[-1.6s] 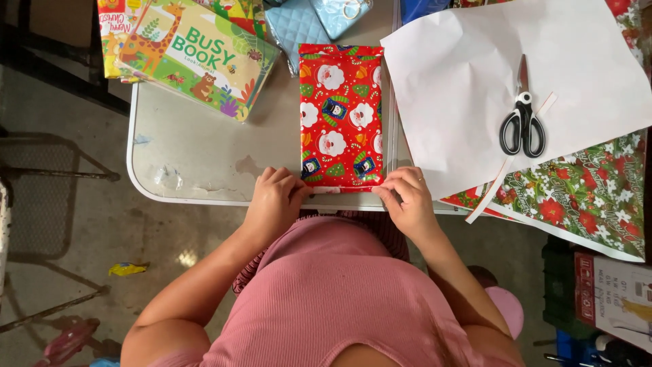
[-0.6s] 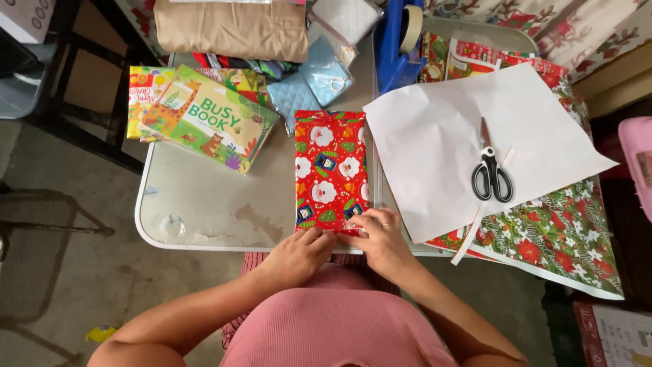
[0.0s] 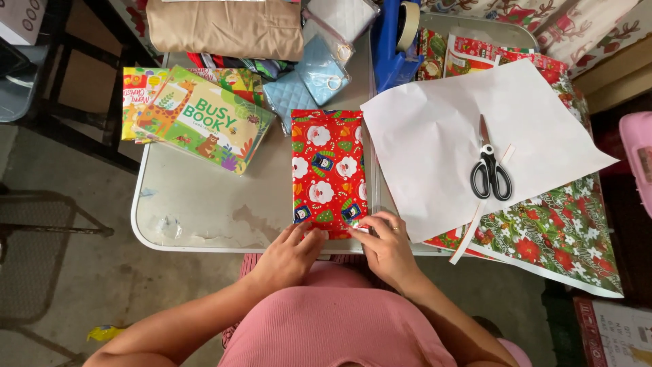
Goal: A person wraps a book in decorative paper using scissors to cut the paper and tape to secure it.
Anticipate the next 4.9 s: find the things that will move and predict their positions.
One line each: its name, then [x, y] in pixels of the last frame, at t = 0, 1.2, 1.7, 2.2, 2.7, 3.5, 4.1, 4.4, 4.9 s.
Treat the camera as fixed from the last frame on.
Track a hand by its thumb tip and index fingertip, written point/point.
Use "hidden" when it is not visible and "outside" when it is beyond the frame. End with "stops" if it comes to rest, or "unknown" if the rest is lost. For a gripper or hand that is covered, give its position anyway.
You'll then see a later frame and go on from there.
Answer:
left hand: [317, 246]/[321, 238] [303, 233]/[305, 237] [292, 237]/[301, 235] [290, 236]/[301, 235] [292, 235]/[299, 235] [289, 237]/[300, 236] [292, 235]/[299, 236] [292, 235]/[299, 236] [298, 232]/[297, 237]
right hand: [363, 235]/[350, 233] [364, 233]/[362, 225] [365, 231]/[366, 228] [364, 231]/[365, 227] [364, 230]/[367, 227] [365, 229]/[367, 229] [363, 233]/[365, 226] [362, 233]/[372, 231] [363, 230]/[370, 225]

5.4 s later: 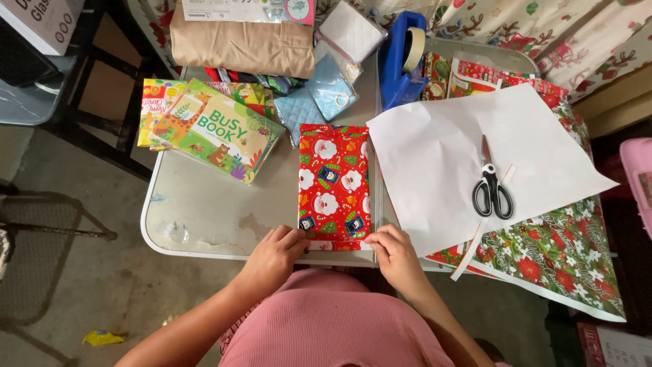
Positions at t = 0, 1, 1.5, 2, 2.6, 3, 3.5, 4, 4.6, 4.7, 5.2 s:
left hand: [303, 248]/[306, 250] [321, 250]/[322, 249] [328, 249]/[329, 251] [319, 239]/[322, 235] [314, 232]/[308, 229] [311, 228]/[306, 224] [307, 228]/[302, 224] [334, 259]/[334, 230] [312, 259]/[312, 223] [309, 255]/[311, 223] [317, 254]/[332, 226]
right hand: [372, 243]/[367, 244] [365, 247]/[364, 243] [357, 249]/[356, 242] [358, 238]/[357, 234] [359, 235]/[362, 234] [357, 232]/[364, 233] [355, 232]/[362, 229] [357, 233]/[345, 227] [347, 262]/[357, 228] [349, 260]/[358, 228] [433, 72]/[431, 82]

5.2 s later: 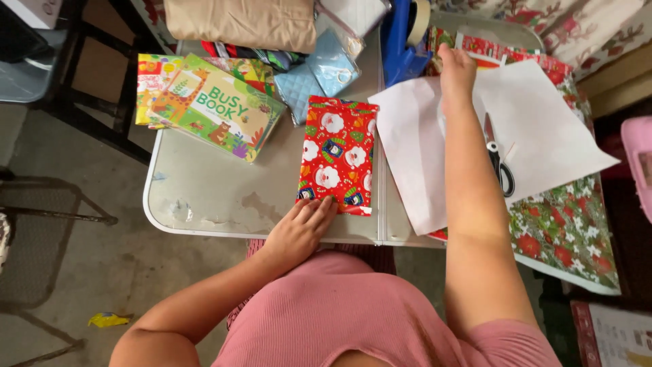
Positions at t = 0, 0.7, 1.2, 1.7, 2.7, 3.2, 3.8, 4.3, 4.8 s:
strip of clear tape: hidden [412, 138] [380, 133] [421, 107] [427, 100] [418, 132] [343, 210] stops
left hand: [321, 233]/[336, 205] [316, 231]/[337, 207] [316, 234]/[336, 208] [316, 236]/[336, 208] [326, 238]/[333, 210] [335, 235]/[335, 208] [336, 218]/[330, 208] [328, 205]/[317, 209] [328, 204]/[318, 208]
right hand: [438, 48]/[435, 59] [424, 126]/[423, 136] [390, 124]/[387, 133] [427, 108]/[434, 125] [438, 109]/[445, 126] [430, 151]/[450, 173] [354, 213]/[381, 217] [346, 205]/[368, 209] [345, 205]/[362, 205]

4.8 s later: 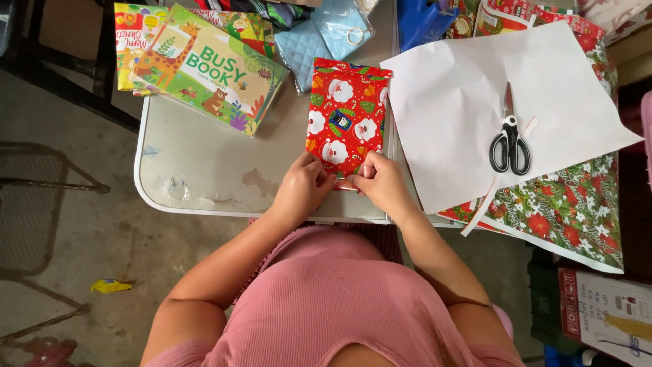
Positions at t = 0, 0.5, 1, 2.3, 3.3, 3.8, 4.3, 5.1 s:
black-and-white scissors: [509, 131] [509, 131] [509, 131] [509, 131] [509, 131] [508, 127] [484, 199] [390, 224]
strip of clear tape: [343, 183] [343, 182] [337, 179] [358, 178] [383, 173] stops
left hand: [331, 178]/[321, 182] [331, 178]/[318, 180] [312, 176]/[285, 181] [344, 198]/[358, 174] [369, 178]/[383, 166] [385, 174]/[387, 172] [386, 171]/[387, 174] [394, 167]/[393, 169]
right hand: [350, 179]/[369, 179] [350, 179]/[367, 177] [352, 180]/[374, 178] [368, 176]/[390, 183] [392, 178]/[394, 185] [496, 148]/[511, 142] [496, 191]/[479, 189] [385, 253]/[399, 228]

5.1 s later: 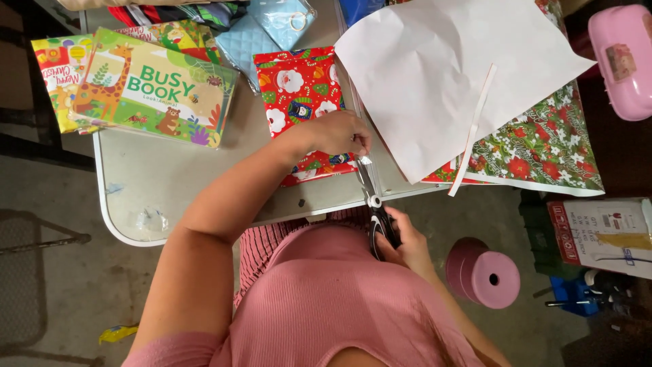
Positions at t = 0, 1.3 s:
black-and-white scissors: [376, 208] [389, 210]
strip of clear tape: [363, 160] [370, 145]
right hand: [378, 237]/[386, 209] [390, 238]/[400, 210]

